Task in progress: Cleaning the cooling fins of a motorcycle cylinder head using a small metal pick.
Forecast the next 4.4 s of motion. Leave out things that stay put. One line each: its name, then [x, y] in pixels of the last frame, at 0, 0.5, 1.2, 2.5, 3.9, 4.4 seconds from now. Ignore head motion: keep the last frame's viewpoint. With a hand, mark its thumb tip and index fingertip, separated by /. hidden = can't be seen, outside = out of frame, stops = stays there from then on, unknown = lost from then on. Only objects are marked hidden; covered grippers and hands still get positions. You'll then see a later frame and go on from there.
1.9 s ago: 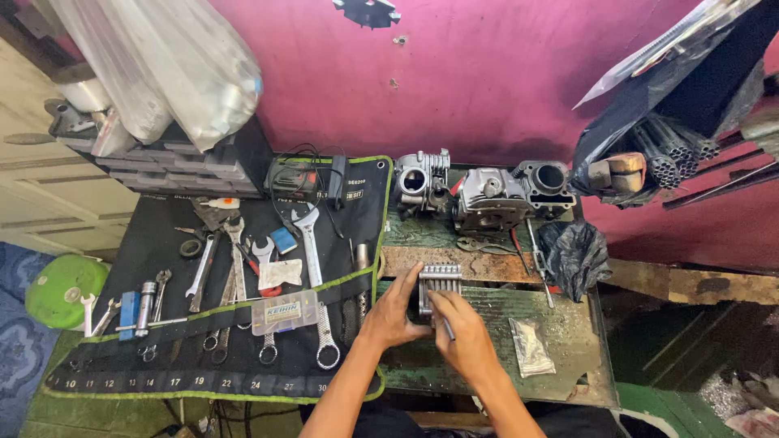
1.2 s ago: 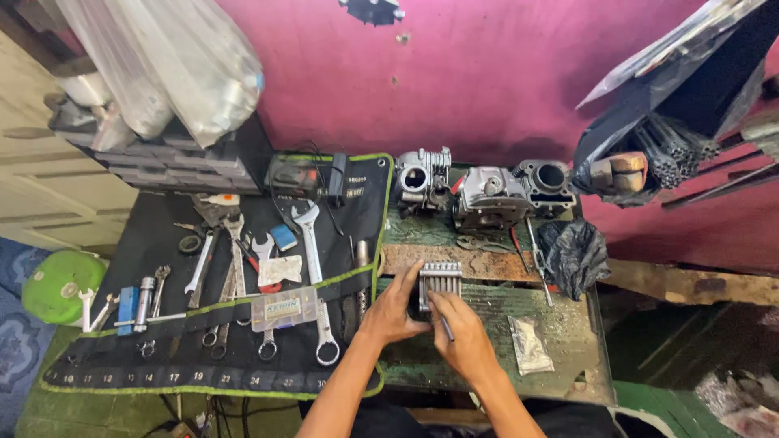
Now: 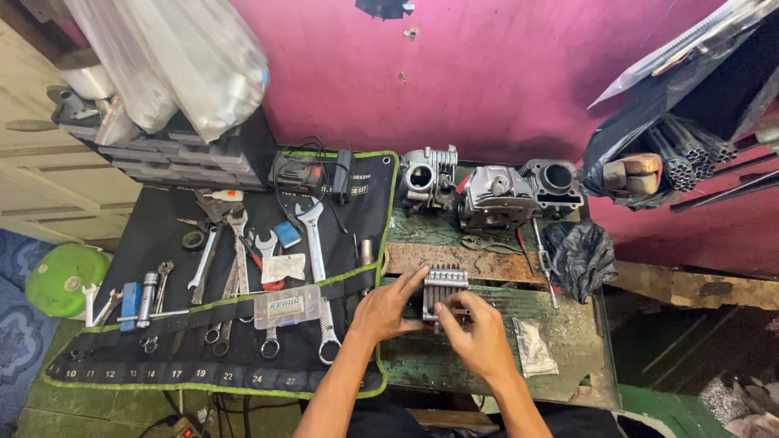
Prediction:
small metal pick: [455, 309] [454, 309] [454, 313] [449, 333] [446, 338] [453, 337]
right hand: [438, 309]/[443, 310] [444, 312]/[440, 308] [443, 318]/[445, 317] [438, 323]/[433, 307] stops

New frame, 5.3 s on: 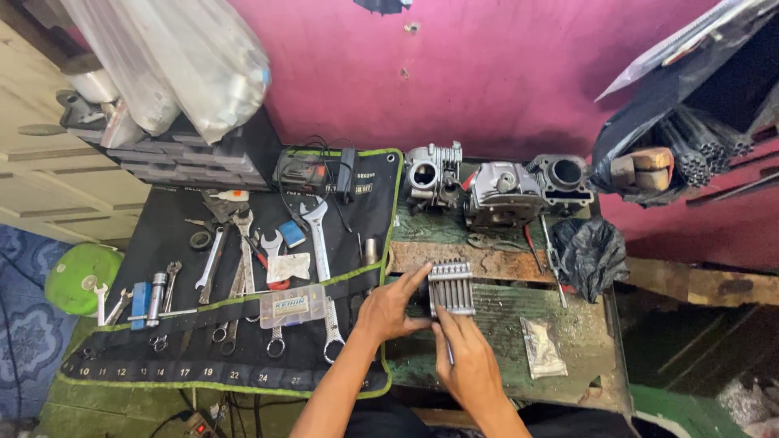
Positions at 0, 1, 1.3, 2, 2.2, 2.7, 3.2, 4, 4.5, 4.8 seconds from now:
small metal pick: [447, 344] [441, 336] [442, 342] [448, 339] [458, 321] [481, 329] [462, 331] [463, 331] [461, 341] [477, 330]
right hand: [435, 331]/[438, 305] [445, 338]/[430, 303] [436, 338]/[431, 324] [436, 331]/[433, 319] [444, 316]/[450, 327] [467, 319]/[467, 307] [450, 323]/[452, 305] [454, 323]/[447, 309] [450, 329]/[446, 313] [463, 318]/[460, 310]

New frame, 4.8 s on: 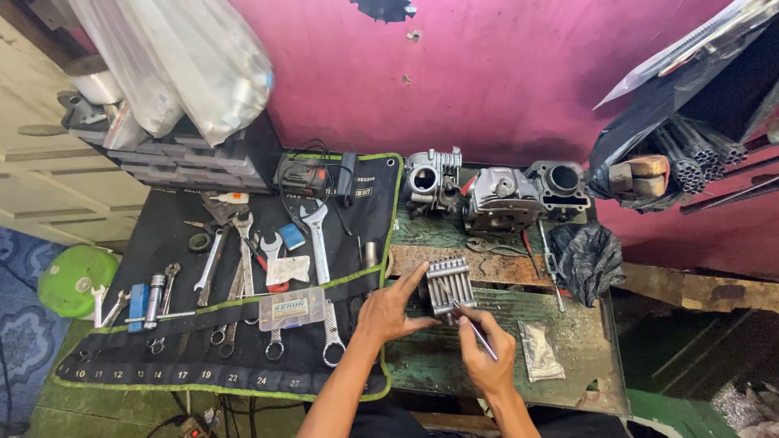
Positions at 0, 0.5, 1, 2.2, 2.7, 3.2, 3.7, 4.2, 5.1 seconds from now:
small metal pick: [478, 333] [482, 328] [487, 327] [481, 273] [472, 295] [470, 298] [469, 299] [483, 297] [472, 305]
right hand: [465, 322]/[461, 313] [470, 316]/[463, 309] [474, 315]/[468, 308] [465, 277]/[463, 282] [460, 296]/[455, 286] [455, 299]/[453, 290] [455, 301]/[450, 290] [470, 302]/[477, 317] [460, 304]/[458, 304]

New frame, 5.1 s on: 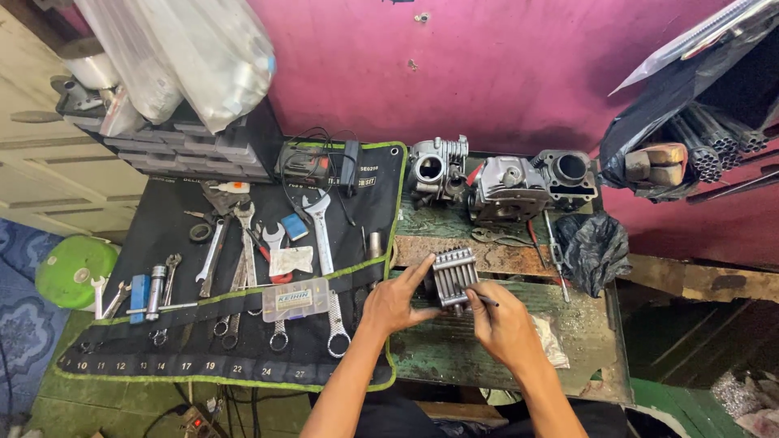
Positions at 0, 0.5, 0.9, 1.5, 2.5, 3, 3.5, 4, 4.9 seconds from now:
small metal pick: [481, 297] [474, 296] [479, 303] [482, 294] [492, 281] [510, 278] [485, 284] [487, 313] [483, 311]
right hand: [469, 296]/[467, 295] [462, 298]/[463, 300] [464, 302]/[460, 292] [466, 295]/[468, 298] [480, 282]/[474, 275] [499, 279]/[491, 280] [474, 287]/[471, 276] [475, 309]/[471, 297] [471, 310]/[466, 300]

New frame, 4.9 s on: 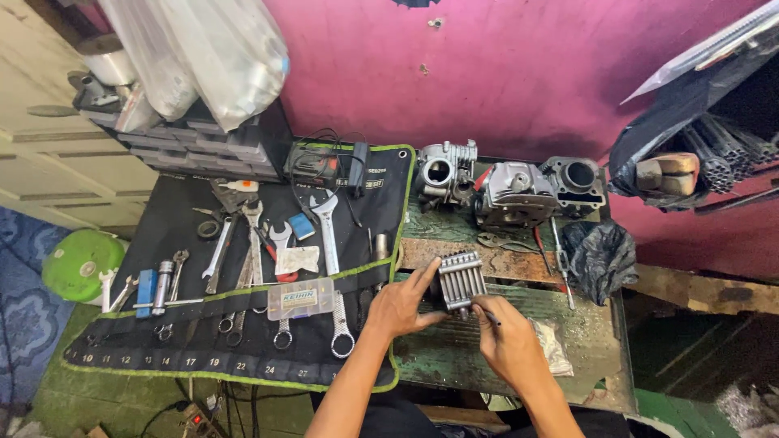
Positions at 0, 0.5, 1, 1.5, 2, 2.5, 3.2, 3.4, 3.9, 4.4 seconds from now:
small metal pick: [488, 314] [514, 301] [500, 275] [498, 287] [493, 298] [493, 304] [494, 309] [499, 297] [496, 301] [521, 282]
right hand: [476, 313]/[472, 303] [505, 300]/[495, 289] [490, 278]/[485, 264] [489, 293]/[481, 283] [481, 299]/[475, 282] [484, 305]/[475, 281] [480, 304]/[478, 286] [485, 299]/[482, 290] [485, 300]/[483, 296] [509, 282]/[504, 292]

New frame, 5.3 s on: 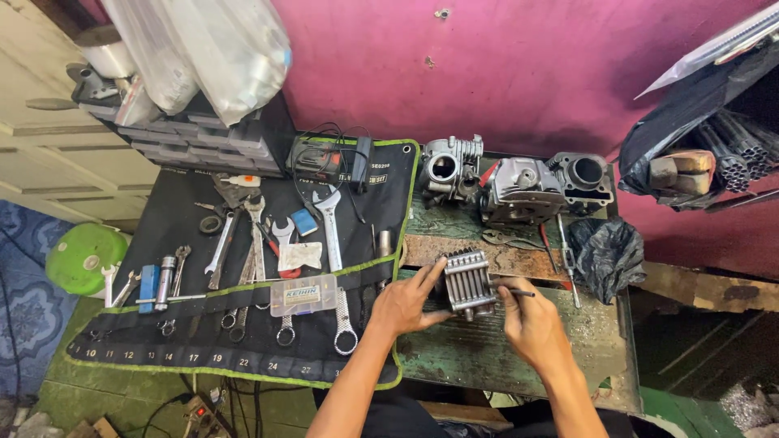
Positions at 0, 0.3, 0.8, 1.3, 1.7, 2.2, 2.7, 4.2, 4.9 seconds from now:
small metal pick: [514, 291] [515, 294] [512, 293] [530, 285] [531, 302] [522, 331] [521, 320] [511, 312] [504, 272]
right hand: [504, 295]/[497, 290] [500, 295]/[497, 282] [498, 292]/[493, 278] [518, 290]/[511, 289] [520, 303]/[514, 293] [502, 327]/[492, 317] [502, 321]/[498, 305] [495, 308]/[489, 300] [493, 274]/[486, 274]

